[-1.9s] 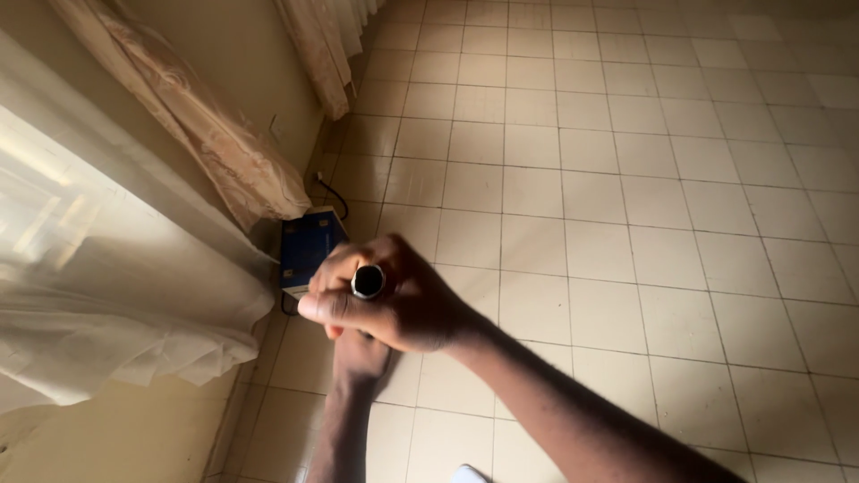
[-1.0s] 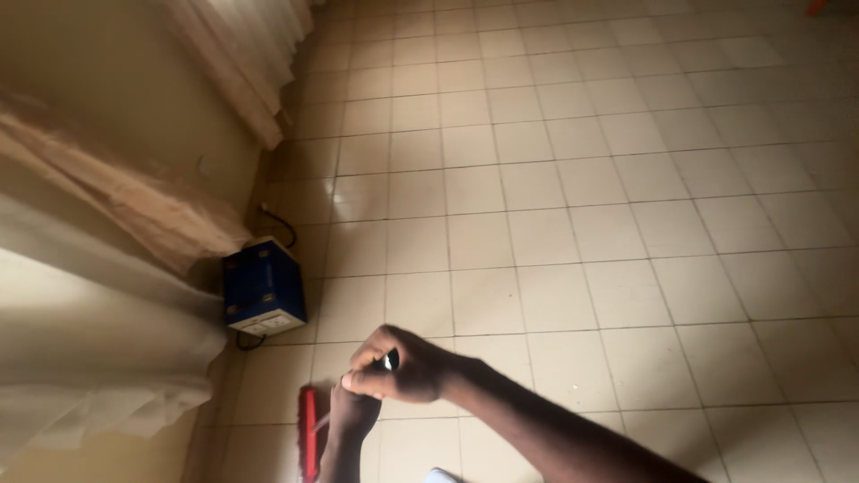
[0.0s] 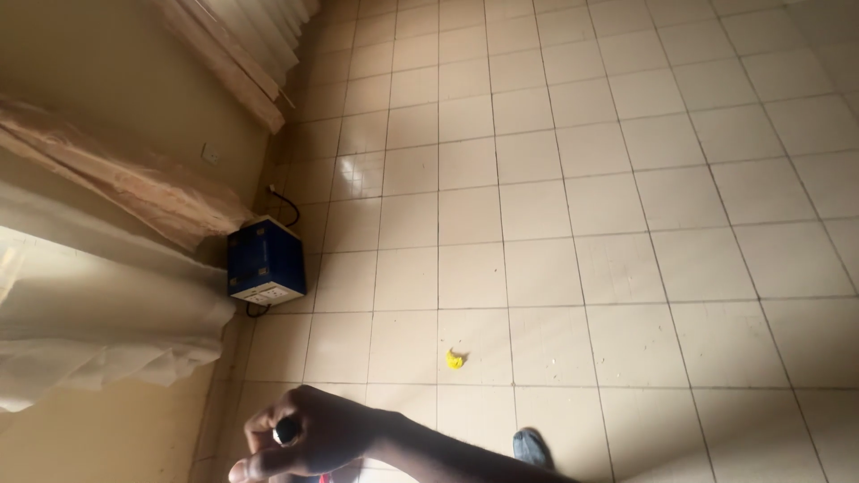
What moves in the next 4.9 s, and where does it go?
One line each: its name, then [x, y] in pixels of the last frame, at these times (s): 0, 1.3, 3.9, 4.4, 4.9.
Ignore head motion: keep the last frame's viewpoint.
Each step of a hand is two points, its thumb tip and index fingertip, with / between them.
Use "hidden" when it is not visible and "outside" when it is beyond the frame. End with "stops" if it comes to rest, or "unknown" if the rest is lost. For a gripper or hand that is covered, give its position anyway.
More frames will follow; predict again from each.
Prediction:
broom with red head and long white handle: [295, 445] outside outside outside outside
left hand: [308, 413]/[308, 424] [347, 473]/[336, 441] unknown
right hand: [246, 463]/[284, 462] outside outside outside outside

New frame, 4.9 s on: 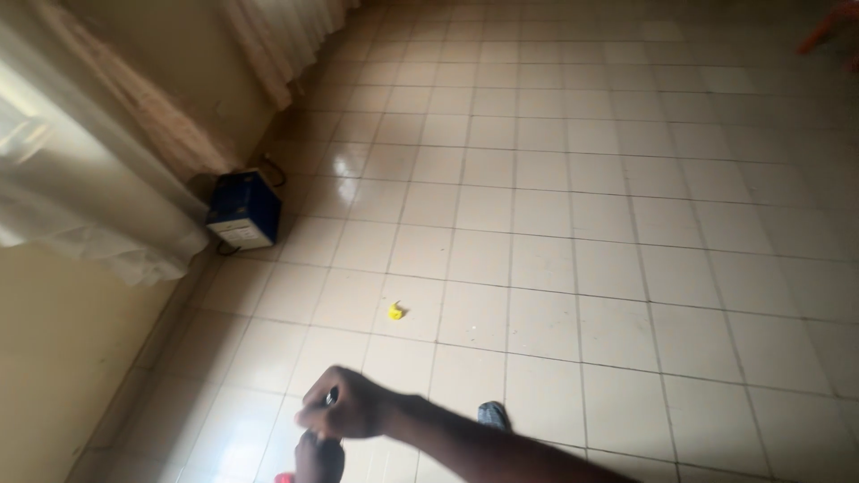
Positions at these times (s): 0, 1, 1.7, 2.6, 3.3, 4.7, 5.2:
broom with red head and long white handle: [317, 440] [356, 443] [487, 292] [483, 402] [535, 385] [605, 381] outside
left hand: [342, 453]/[344, 444] [364, 427]/[359, 419] [487, 330]/[478, 317] [484, 426]/[476, 407] [497, 372]/[500, 362] [577, 332]/[581, 327] [577, 449]/[580, 443]
right hand: [303, 418]/[322, 434] [382, 437]/[394, 442] [509, 249]/[492, 248] [499, 368]/[500, 371] [581, 366]/[596, 386] [701, 318]/[714, 325] [661, 452]/[675, 458]

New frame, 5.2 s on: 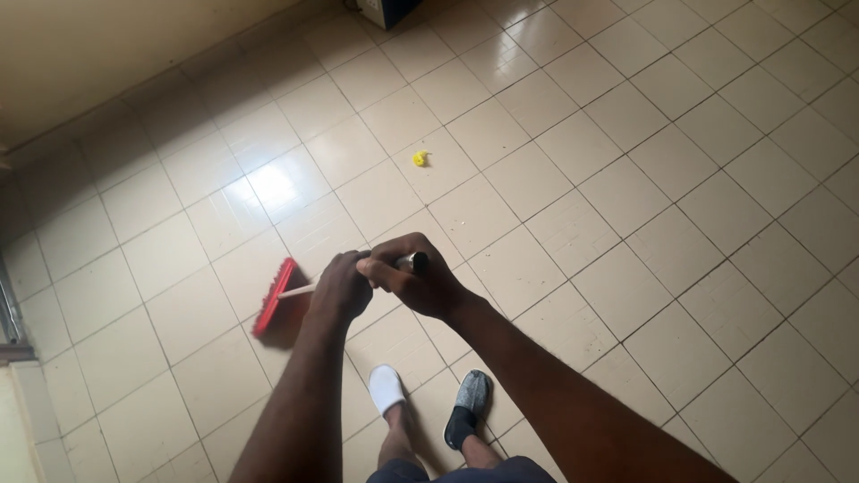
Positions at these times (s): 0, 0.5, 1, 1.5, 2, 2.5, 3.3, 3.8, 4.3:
broom with red head and long white handle: [330, 283] [343, 278] [273, 352] [228, 431] [336, 401] [510, 383] [571, 450] outside outside
left hand: [371, 270]/[379, 272] [392, 255]/[403, 249] [336, 305]/[355, 298] [299, 369]/[314, 366] [396, 353]/[414, 343] [516, 335]/[530, 342] [551, 393]/[557, 394] outside outside
right hand: [367, 261]/[378, 283] [362, 229]/[383, 259] [284, 310]/[313, 348] [239, 403]/[263, 436] [361, 369]/[393, 417] [510, 403]/[542, 437] outside outside outside

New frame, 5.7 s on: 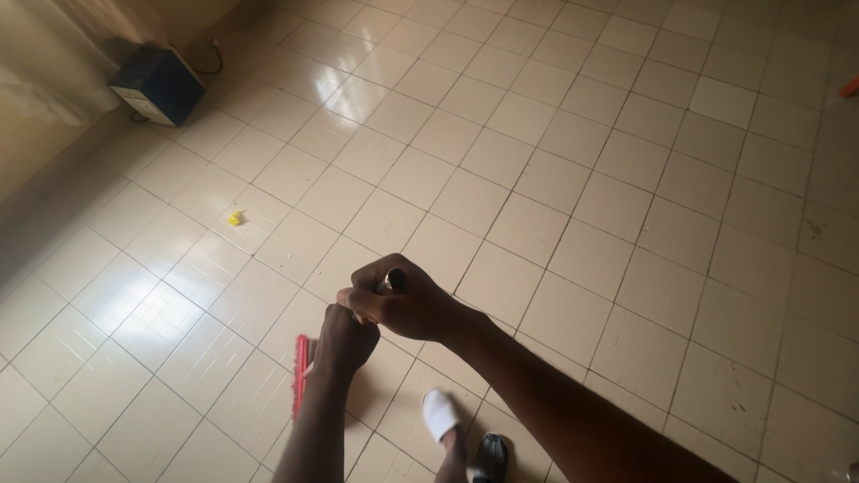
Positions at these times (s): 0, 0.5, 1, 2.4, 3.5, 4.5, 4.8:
broom with red head and long white handle: [349, 329] [358, 255] [331, 195] [475, 179] [415, 331] [449, 286] [481, 268]
left hand: [368, 312]/[370, 307] [381, 255]/[386, 254] [353, 193]/[357, 199] [456, 179]/[462, 180] [427, 292]/[436, 286] [452, 267]/[456, 262] [476, 254]/[484, 251]
right hand: [345, 296]/[373, 317] [327, 224]/[353, 241] [274, 149]/[311, 161] [467, 148]/[503, 122] [422, 278]/[446, 288] [481, 228]/[496, 239] [506, 215]/[532, 219]

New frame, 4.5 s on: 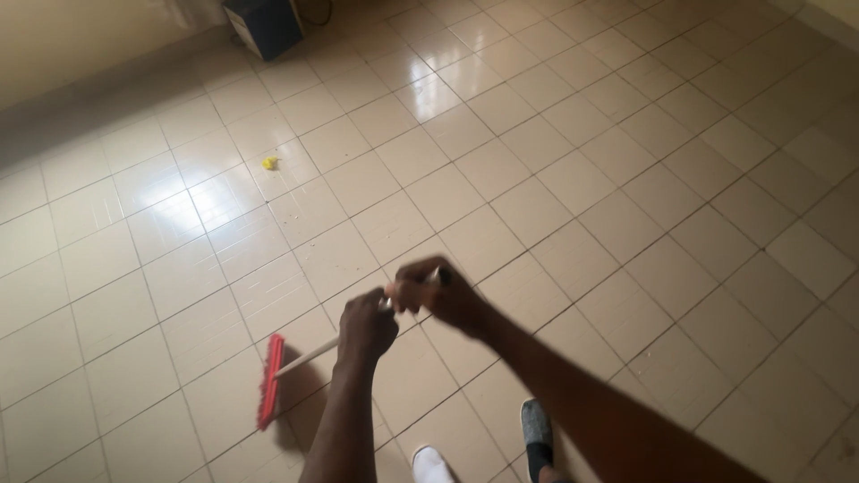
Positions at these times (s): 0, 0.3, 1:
broom with red head and long white handle: [352, 330] [397, 327] [570, 235]
left hand: [385, 307]/[393, 304] [420, 305]/[430, 306] [541, 231]/[545, 232]
right hand: [395, 291]/[406, 309] [430, 289]/[456, 306] [586, 211]/[624, 227]

